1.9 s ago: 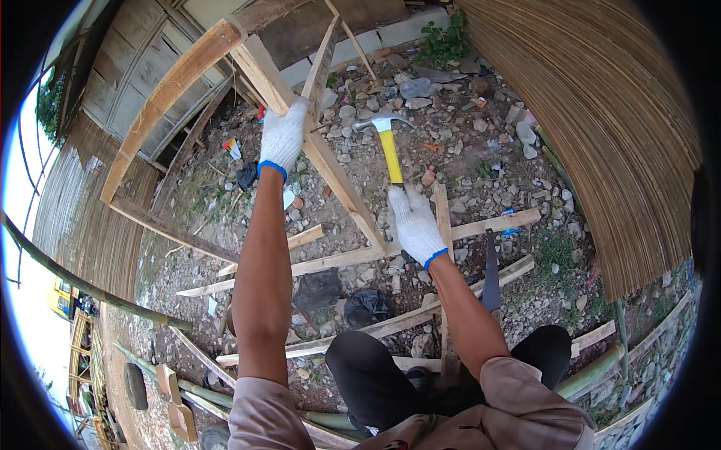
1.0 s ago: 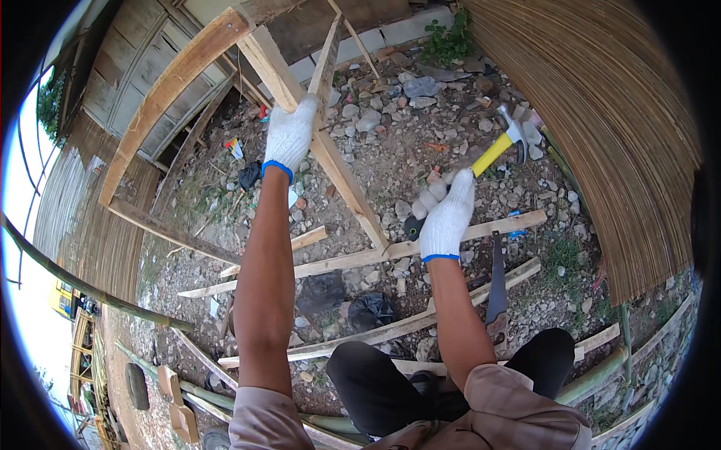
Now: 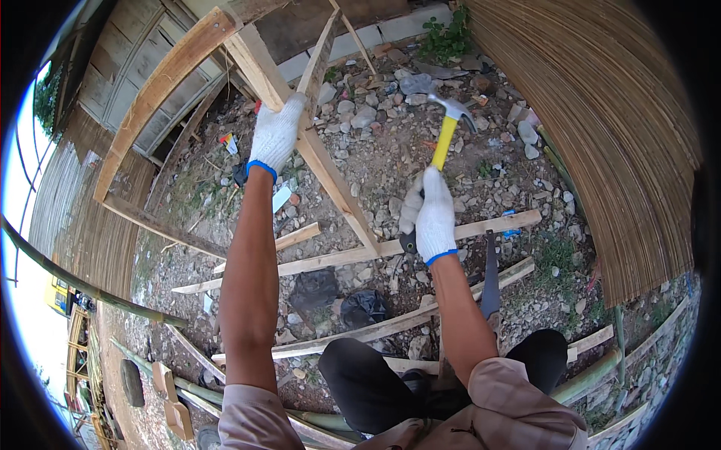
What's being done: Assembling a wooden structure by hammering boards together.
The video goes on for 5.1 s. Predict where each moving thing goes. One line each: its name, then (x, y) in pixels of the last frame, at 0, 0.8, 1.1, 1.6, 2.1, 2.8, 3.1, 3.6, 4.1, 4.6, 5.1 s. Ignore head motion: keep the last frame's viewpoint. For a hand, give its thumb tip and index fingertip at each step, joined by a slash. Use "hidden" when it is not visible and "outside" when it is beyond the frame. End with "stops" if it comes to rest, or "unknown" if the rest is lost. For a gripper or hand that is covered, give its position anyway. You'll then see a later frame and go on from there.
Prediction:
claw hammer with yellow and black handle: (438, 160) (377, 175) (378, 174) (432, 168) (397, 149) (392, 132) (403, 118) (406, 129) (424, 125) (422, 117) (426, 105)
left hand: (302, 95)/(302, 100) (308, 91)/(304, 95) (309, 92)/(305, 92) (310, 94)/(301, 95) (316, 91)/(298, 92) (335, 139)/(311, 128) (349, 124)/(327, 120) (358, 135)/(336, 130) (362, 135)/(341, 135) (395, 98)/(407, 102) (388, 123)/(380, 124)
right hand: (434, 166)/(421, 189) (403, 175)/(392, 194) (370, 187)/(368, 208) (411, 175)/(399, 197) (400, 173)/(407, 166) (395, 146)/(403, 144) (406, 136)/(411, 134) (412, 135)/(422, 153) (433, 122)/(449, 146) (426, 111)/(451, 133) (429, 117)/(458, 110)

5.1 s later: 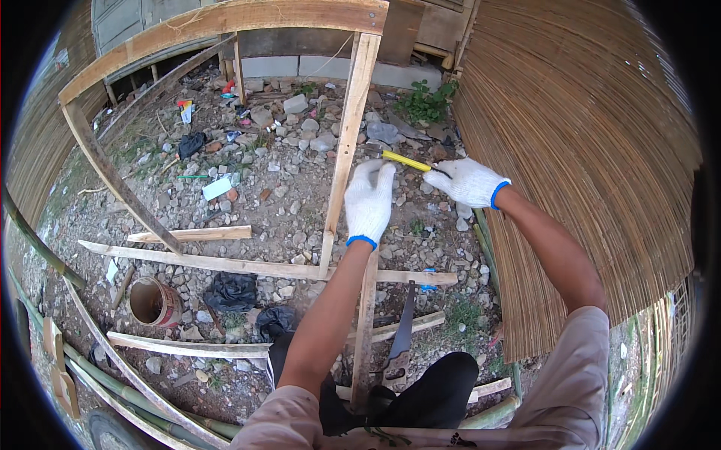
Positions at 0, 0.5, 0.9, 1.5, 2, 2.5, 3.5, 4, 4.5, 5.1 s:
claw hammer with yellow and black handle: (421, 166) (428, 173) (435, 158) (432, 129) (416, 157) (451, 120) (419, 188) (415, 184) (423, 161) (436, 173)
left hand: (389, 169)/(377, 165) (377, 144)/(350, 136) (375, 138)/(360, 146) (371, 132)/(357, 137) (365, 140)/(342, 140) (371, 159)/(357, 148) (354, 160)/(345, 149) stops
right hand: (424, 178)/(441, 180) (430, 183)/(446, 191) (444, 171)/(465, 170) (450, 133)/(465, 124) (421, 173)/(442, 174) (455, 132)/(466, 155) (430, 190)/(420, 209) (422, 190)/(412, 206) (428, 175)/(436, 170) (431, 191)/(422, 181)

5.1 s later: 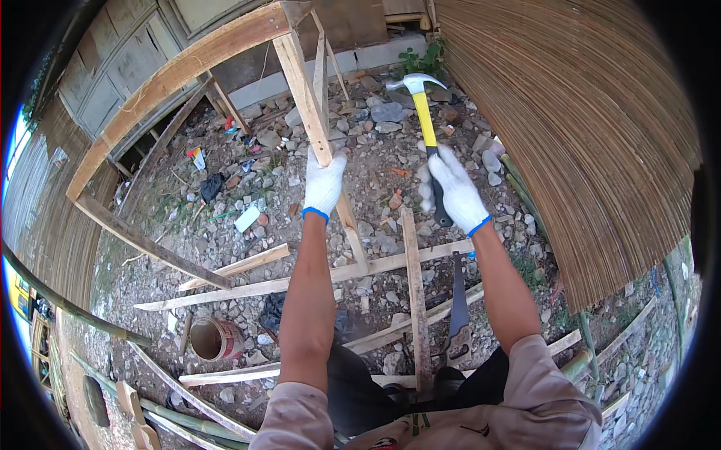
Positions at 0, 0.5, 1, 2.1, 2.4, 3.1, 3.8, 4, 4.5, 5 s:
claw hammer with yellow and black handle: (429, 137) (469, 166) (422, 185) (390, 192) (429, 202) (398, 186) (391, 213) (400, 222) (420, 195) (369, 205)
left hand: (344, 151)/(333, 147) (339, 156)/(332, 147) (340, 156)/(332, 145) (344, 150)/(334, 142) (346, 150)/(332, 143) (354, 163)/(325, 136) (349, 166)/(320, 138) (357, 167)/(326, 137) (356, 164)/(327, 134) (350, 167)/(321, 137)
right hand: (430, 157)/(419, 150) (461, 180)/(441, 191) (412, 198)/(398, 217) (431, 194)/(414, 211) (435, 208)/(425, 228) (434, 186)/(417, 206) (418, 213)/(407, 236) (444, 215)/(430, 235) (461, 179)/(440, 197) (414, 199)/(407, 224)

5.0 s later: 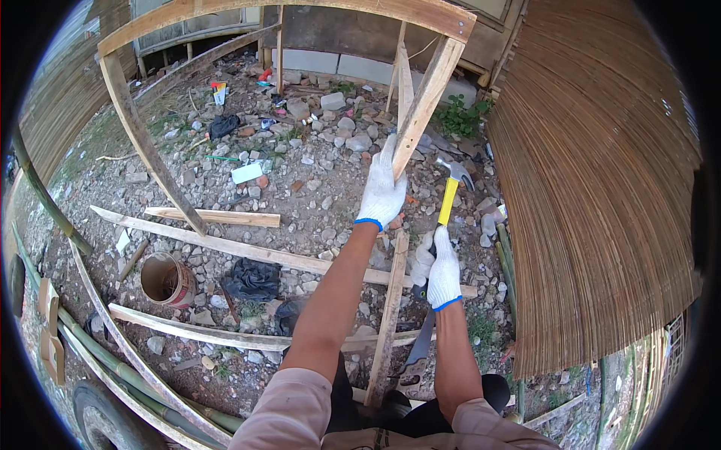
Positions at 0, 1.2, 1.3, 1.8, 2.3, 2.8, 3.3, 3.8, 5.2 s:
claw hammer with yellow and black handle: (444, 216) (358, 342) stops
weathered wooden plank: (390, 317) (390, 317) (401, 309) (480, 241) (430, 125) (356, 169) (275, 136) (273, 117) (286, 124)
left hand: (401, 173)/(391, 134) (410, 193)/(396, 185) (417, 195)/(399, 186) (402, 222)/(378, 197) (398, 190)/(383, 175) (328, 149)/(335, 141) (249, 118)/(240, 114) (227, 87)/(237, 85) (224, 91)/(231, 93)
right hand: (448, 228)/(433, 246) (369, 342)/(395, 335) (373, 340)/(393, 335) (431, 275)/(462, 262) (465, 247)/(490, 207) (444, 236)/(449, 194) (406, 193)/(417, 157) (393, 158)/(415, 121) (404, 157)/(422, 144)

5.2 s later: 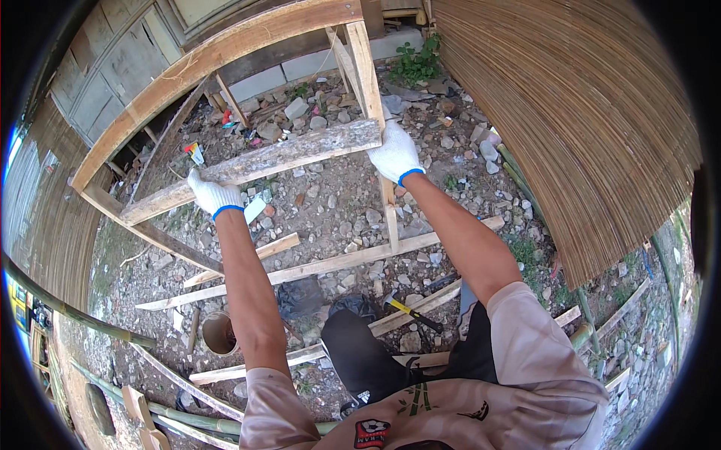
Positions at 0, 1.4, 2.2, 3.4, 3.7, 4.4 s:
weathered wooden plank: (254, 165) (271, 154) (264, 154) (249, 155) (262, 153) (257, 152)
left hand: (192, 166)/(201, 162) (211, 151)/(212, 166) (199, 154)/(204, 166) (191, 156)/(202, 152) (272, 127)/(229, 125) (406, 130)/(391, 101)
right hand: (367, 138)/(379, 117) (395, 135)/(402, 116) (394, 137)/(394, 109) (377, 132)/(382, 128) (386, 131)/(387, 124) (402, 134)/(402, 118)

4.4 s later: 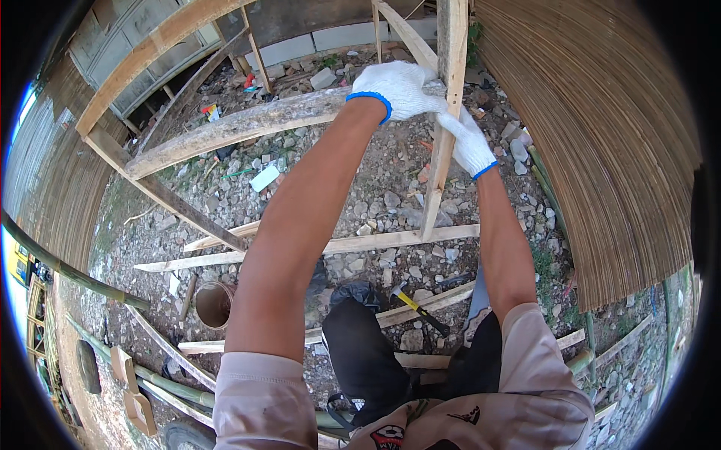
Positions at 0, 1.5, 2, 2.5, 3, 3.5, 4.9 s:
claw hammer with yellow and black handle: (417, 308) hidden hidden hidden (419, 306) (489, 213) (479, 138)
weathered wooden plank: (270, 117) (311, 109) (312, 113) (306, 113) (288, 110) (277, 114) (288, 113)
left hand: (443, 110)/(428, 77) (432, 111)/(392, 81) (425, 99)/(388, 65) (431, 105)/(391, 53) (439, 110)/(394, 58) (446, 112)/(398, 65) (439, 109)/(406, 88)
right hand: (436, 115)/(436, 98) (406, 113)/(420, 99) (403, 123)/(425, 101) (404, 133)/(431, 107) (406, 303)/(410, 296) (458, 225)/(444, 230) (431, 134)/(429, 134)

